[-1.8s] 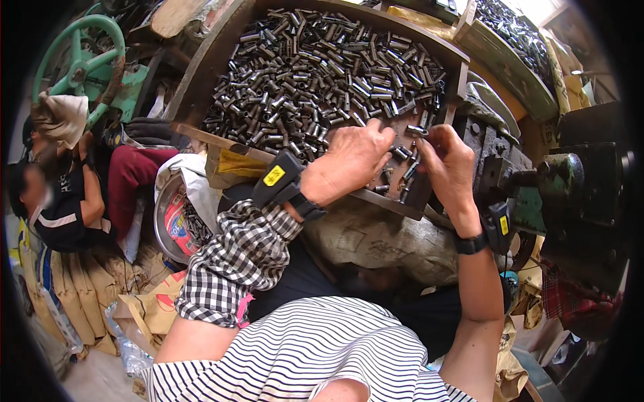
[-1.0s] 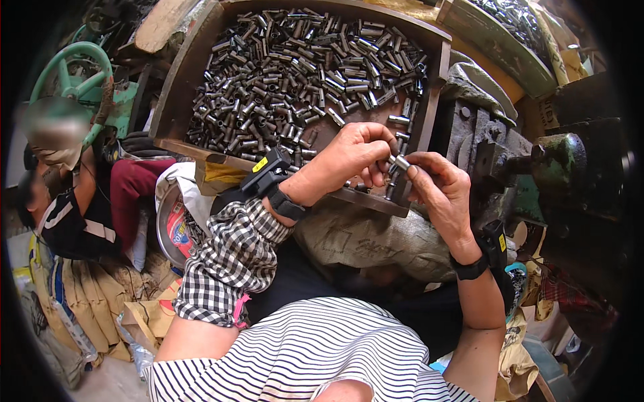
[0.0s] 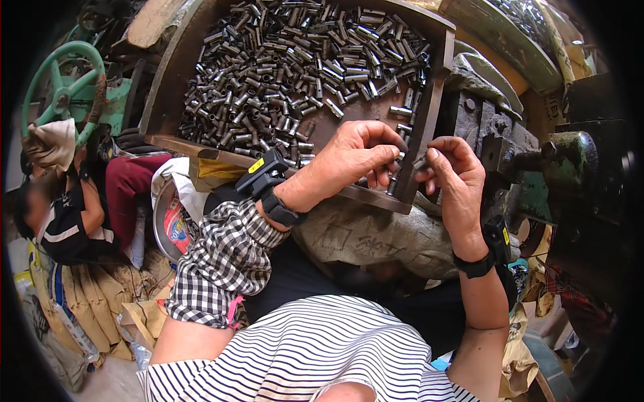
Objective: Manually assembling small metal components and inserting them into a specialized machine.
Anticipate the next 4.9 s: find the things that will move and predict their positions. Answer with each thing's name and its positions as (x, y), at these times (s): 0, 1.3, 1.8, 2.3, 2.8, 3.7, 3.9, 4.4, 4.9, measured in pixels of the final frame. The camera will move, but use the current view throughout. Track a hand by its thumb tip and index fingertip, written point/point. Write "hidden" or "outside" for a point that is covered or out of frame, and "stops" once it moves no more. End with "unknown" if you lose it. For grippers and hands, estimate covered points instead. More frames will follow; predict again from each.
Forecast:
small steel tube: (397, 158) (389, 174) (355, 111) hidden hidden hidden hidden hidden (377, 129)
small steel tube: hidden hidden (388, 137) (387, 139) (393, 141) (408, 149) (409, 150) (407, 157) (401, 147)
left hand: (397, 151)/(404, 149) (394, 192)/(405, 167) (352, 115)/(367, 107) (368, 164)/(372, 162) (369, 165)/(373, 158) (395, 139)/(398, 138) (396, 138)/(398, 141) (399, 159)/(408, 136) (389, 136)/(399, 134)
right hand: (432, 154)/(429, 146) (396, 179)/(397, 151) (401, 160)/(399, 156) (402, 152)/(405, 149) (410, 163)/(410, 145) (430, 147)/(427, 150) (432, 148)/(428, 150) (424, 156)/(424, 159) (423, 142)/(424, 145)

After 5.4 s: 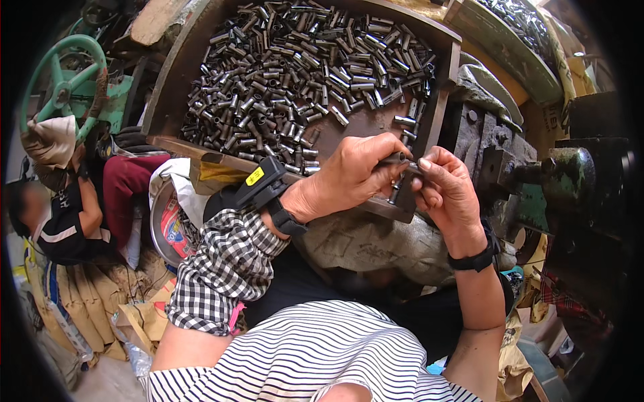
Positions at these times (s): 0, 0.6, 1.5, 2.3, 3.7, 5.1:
small steel tube: hidden hidden hidden (380, 130) (389, 151) (381, 145)
small steel tube: (411, 166) (403, 175) hidden (391, 129) (402, 149) (393, 141)
left hand: (403, 169)/(405, 157) (399, 180)/(417, 151) (384, 152)/(387, 149) (396, 139)/(404, 139) (413, 162)/(414, 163) (408, 153)/(410, 153)
right hand: (429, 160)/(430, 165) (411, 163)/(413, 171) (425, 167)/(438, 157) (426, 167)/(419, 165) (436, 168)/(434, 169) (433, 162)/(422, 179)

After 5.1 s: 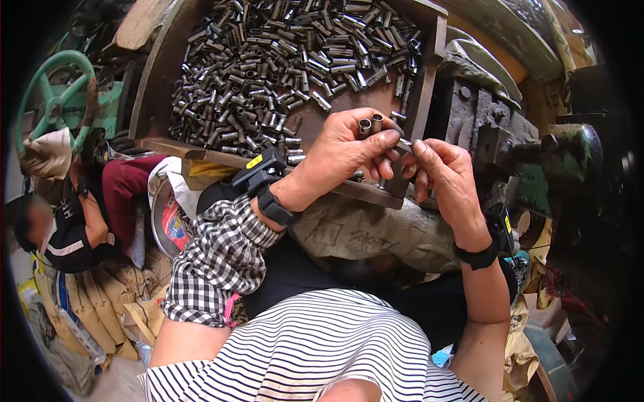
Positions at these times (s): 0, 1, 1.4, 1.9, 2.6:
small steel tube: (364, 127) (365, 120) (373, 126) (362, 139) (339, 165)
small steel tube: (377, 122) (376, 115) (382, 120) (375, 138) (356, 160)
small steel tube: (404, 146) (376, 174) (373, 182) (399, 158) (399, 176)
left hand: (393, 134)/(396, 133) (388, 108)/(397, 129) (396, 122)/(399, 130) (388, 155)/(394, 147) (375, 174)/(377, 162)
right hand: (420, 142)/(411, 159) (399, 168)/(393, 182) (397, 172)/(391, 190) (416, 162)/(410, 179) (557, 382)/(573, 354)

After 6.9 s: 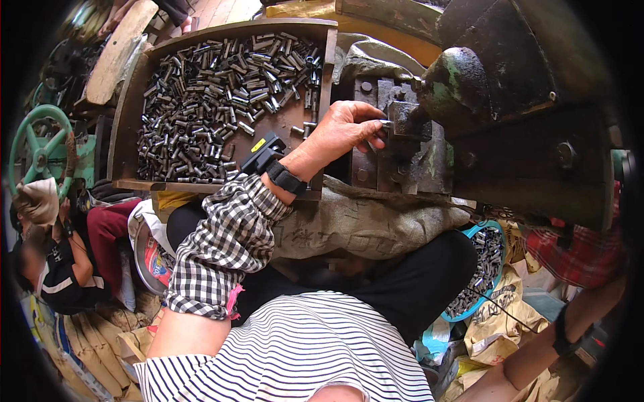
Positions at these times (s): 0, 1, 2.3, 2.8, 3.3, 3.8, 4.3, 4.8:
small steel tube: hidden hidden (282, 127) (312, 140) (304, 146) (301, 147) (303, 149) (305, 156)
left hand: (385, 125)/(388, 121) (208, 175)/(204, 157) (285, 165)/(281, 150) (284, 154)/(278, 142) (288, 142)/(296, 137) (284, 139)/(295, 137) (287, 137)/(295, 139) (293, 146)/(303, 149)

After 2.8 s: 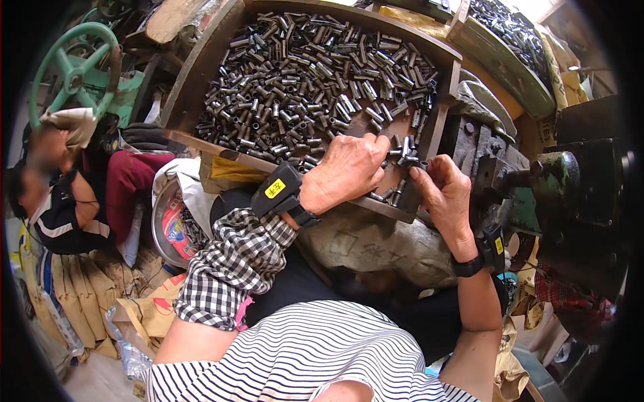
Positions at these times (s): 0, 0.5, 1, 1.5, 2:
small steel tube: (415, 163) (407, 167) (407, 167) (408, 169) (414, 179)
left hand: (376, 166)/(375, 152) (394, 157)/(399, 154) (395, 154)/(403, 154) (398, 152)/(402, 157) (410, 166)/(413, 170)
right hand: (414, 172)/(425, 174) (421, 174)/(417, 170) (426, 171)/(421, 171) (427, 172)/(424, 171) (432, 175)/(434, 176)

